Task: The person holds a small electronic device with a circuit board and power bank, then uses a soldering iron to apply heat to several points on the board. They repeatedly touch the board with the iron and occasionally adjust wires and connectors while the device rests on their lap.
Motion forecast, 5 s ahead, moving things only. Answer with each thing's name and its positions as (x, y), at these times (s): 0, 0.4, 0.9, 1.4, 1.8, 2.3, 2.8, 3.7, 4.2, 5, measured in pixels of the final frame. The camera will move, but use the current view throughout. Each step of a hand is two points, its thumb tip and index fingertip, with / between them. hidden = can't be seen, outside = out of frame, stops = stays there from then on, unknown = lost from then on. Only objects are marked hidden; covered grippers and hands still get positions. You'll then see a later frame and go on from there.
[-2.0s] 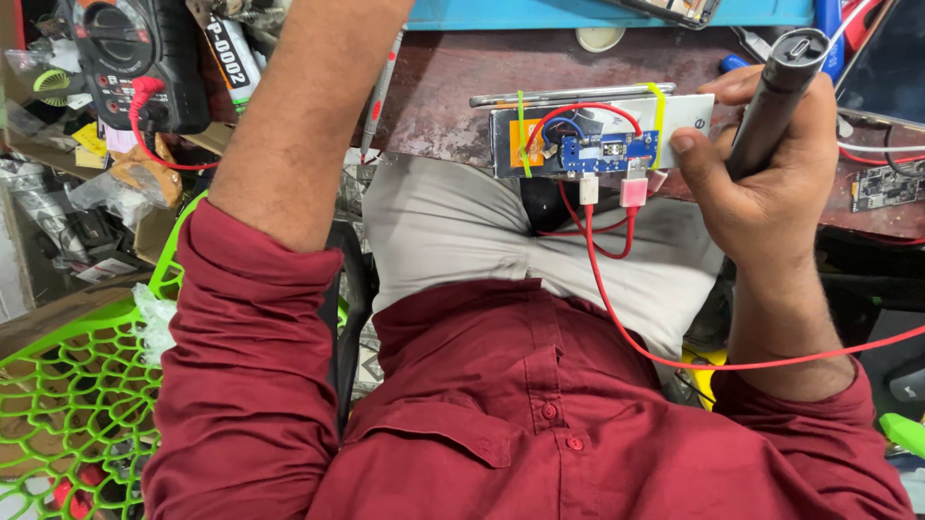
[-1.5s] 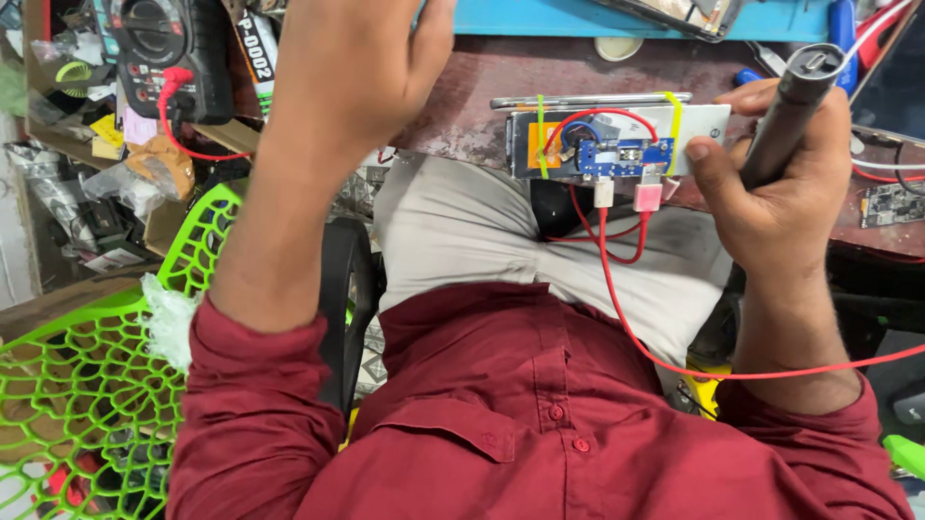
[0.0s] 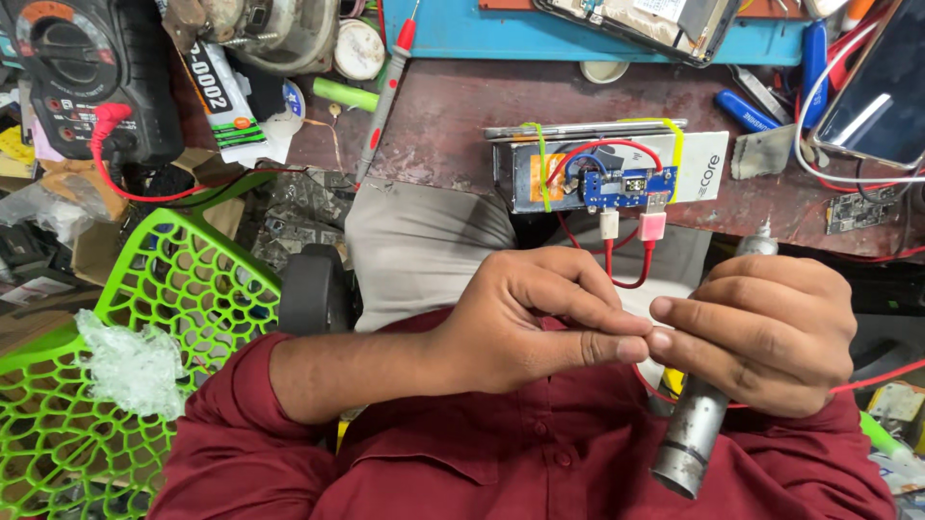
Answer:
grey cordless soldering iron: (711, 383) (700, 360) (678, 192) (630, 193) (608, 194) (612, 192) (634, 183) (651, 174) (810, 192) (758, 200)
power bank with blue circuit board: (613, 169) (613, 169) (600, 166) (596, 156) (592, 154) (590, 154) (589, 151) (585, 193) (612, 173) (611, 170)
left hand: (624, 357)/(629, 340) (601, 277)/(591, 253) (572, 210)/(575, 182) (567, 217)/(565, 196) (567, 221)/(564, 198) (575, 222)/(556, 204) (563, 221)/(571, 193) (571, 217)/(576, 193) (574, 214)/(580, 189) (576, 212)/(574, 186)
right hand: (651, 341)/(658, 326) (640, 275)/(669, 265) (644, 198)/(659, 163) (618, 206)/(619, 159) (617, 209)/(618, 165) (620, 205)/(623, 161) (633, 190)/(635, 158) (633, 188)/(657, 161) (702, 233)/(746, 200) (710, 247)/(748, 191)

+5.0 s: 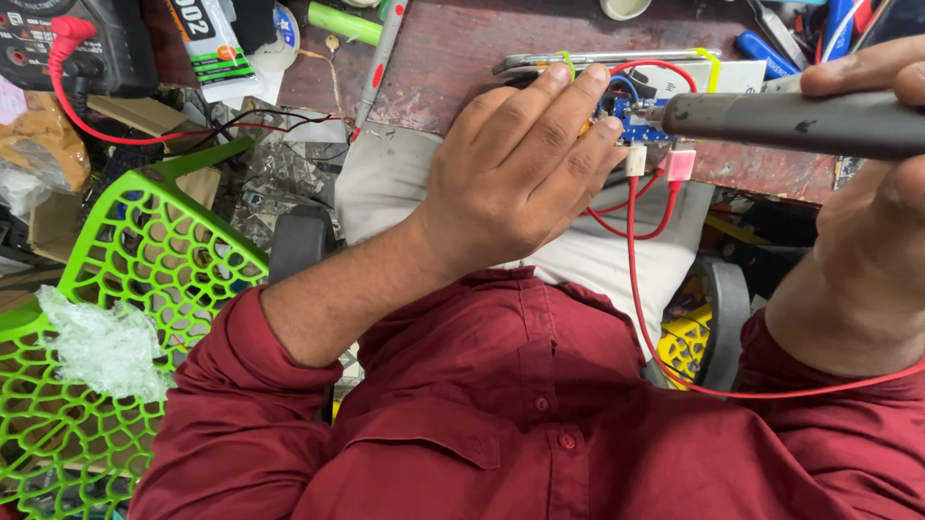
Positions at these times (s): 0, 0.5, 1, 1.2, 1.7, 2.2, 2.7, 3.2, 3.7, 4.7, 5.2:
grey cordless soldering iron: (802, 123) (801, 121) (798, 126) (794, 135) (803, 128) (801, 130) (800, 140) (800, 129) (796, 119) (773, 116) (770, 95)
left hand: (599, 149)/(601, 117) (599, 150)/(603, 114) (600, 151)/(602, 115) (598, 154)/(610, 117) (597, 156)/(617, 112) (599, 156)/(615, 112) (600, 155)/(613, 110) (597, 155)/(617, 107) (603, 153)/(611, 115) stops
right hand: (748, 177)/(789, 117) (758, 181)/(801, 106) (750, 209)/(789, 118) (742, 235)/(781, 136) (749, 251)/(790, 134) (759, 259)/(794, 121) (757, 265)/(795, 104) (763, 249)/(809, 100) (762, 208)/(816, 88) (755, 97)/(783, 102) (759, 74)/(806, 70)

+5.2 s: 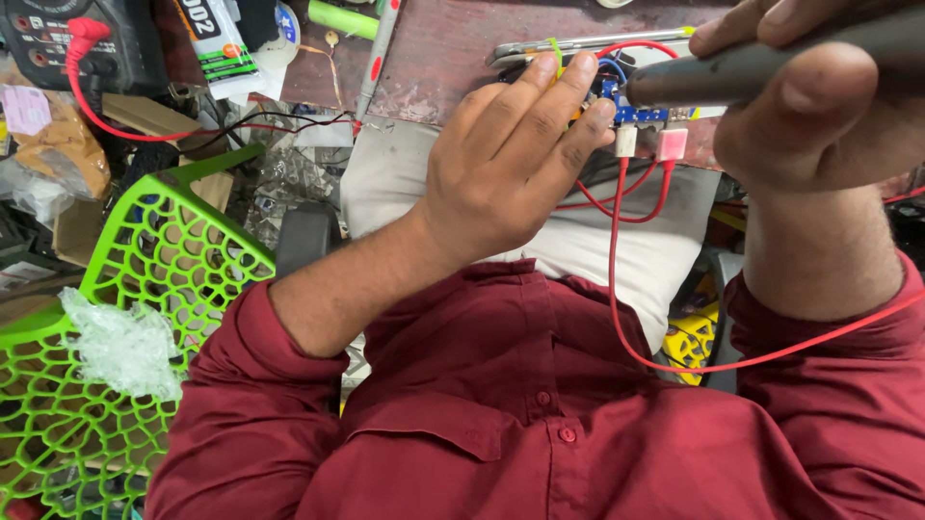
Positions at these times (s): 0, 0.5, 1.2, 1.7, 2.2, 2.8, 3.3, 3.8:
grey cordless soldering iron: (759, 72) (851, 169) (741, 154) (694, 178) (690, 178) (722, 174) (832, 55) (740, 36)
power bank with blue circuit board: (619, 84) (648, 80) (660, 87) (662, 83) (667, 74) (628, 80) stops
left hand: (593, 140)/(604, 96) (609, 119)/(605, 92) (609, 97)/(605, 93) (621, 89)/(610, 80) (631, 91)/(614, 73) (589, 37)/(587, 9) outside outside
right hand: (747, 51)/(793, 44) (863, 94)/(879, 109) (670, 129)/(762, 113) (649, 146)/(723, 136) (649, 143)/(721, 132) (665, 146)/(746, 124) (790, 61)/(832, 21) (710, 59)/(764, 5)

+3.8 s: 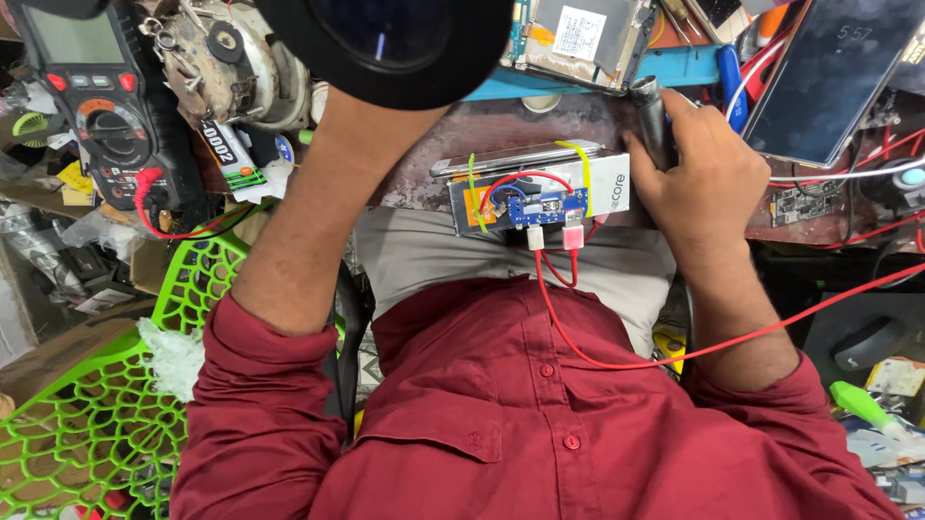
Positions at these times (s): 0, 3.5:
left hand: (464, 58)/(481, 21) (510, 75)/(513, 29)
right hand: (633, 139)/(668, 100) outside

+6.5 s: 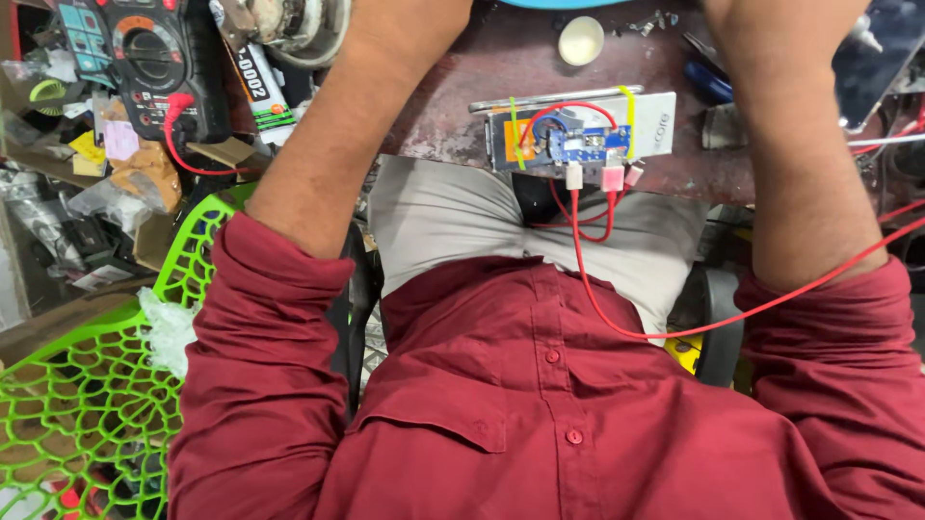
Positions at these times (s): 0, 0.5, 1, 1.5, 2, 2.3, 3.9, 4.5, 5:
grey cordless soldering iron: hidden hidden hidden outside (844, 130) (733, 115) outside (812, 97) (865, 146)
black smartphone: (874, 65) (874, 65) (874, 65) (874, 65) (874, 65) (751, 42) outside (667, 38) (771, 90)

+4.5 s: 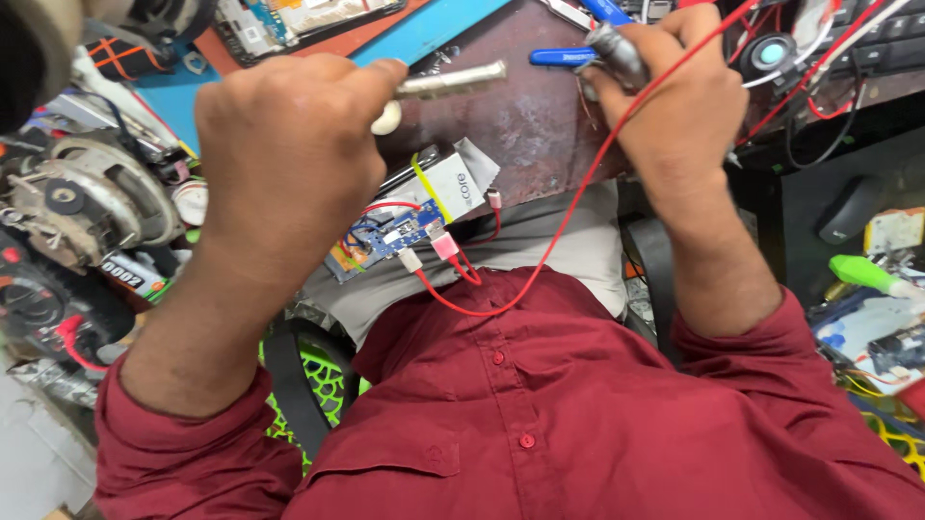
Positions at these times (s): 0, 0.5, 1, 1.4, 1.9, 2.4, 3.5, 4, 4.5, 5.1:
grey cordless soldering iron: (622, 58) (686, 88) (640, 71) hidden hidden hidden (328, 343) (326, 358) (343, 391) (573, 312)
black smartphone: (448, 79) (595, 52) (603, 63) outside (580, 3) stops
left hand: (371, 100)/(396, 66) (539, 77)/(525, 77) (555, 69)/(564, 55) (524, 127)/(520, 99) (363, 248)/(361, 247) (296, 305)/(283, 298) (97, 278)/(84, 280) unknown
right hand: (596, 83)/(622, 43) (609, 128)/(636, 53) (581, 87)/(619, 30) (673, 8)/outside (655, 127)/(680, 79) unknown

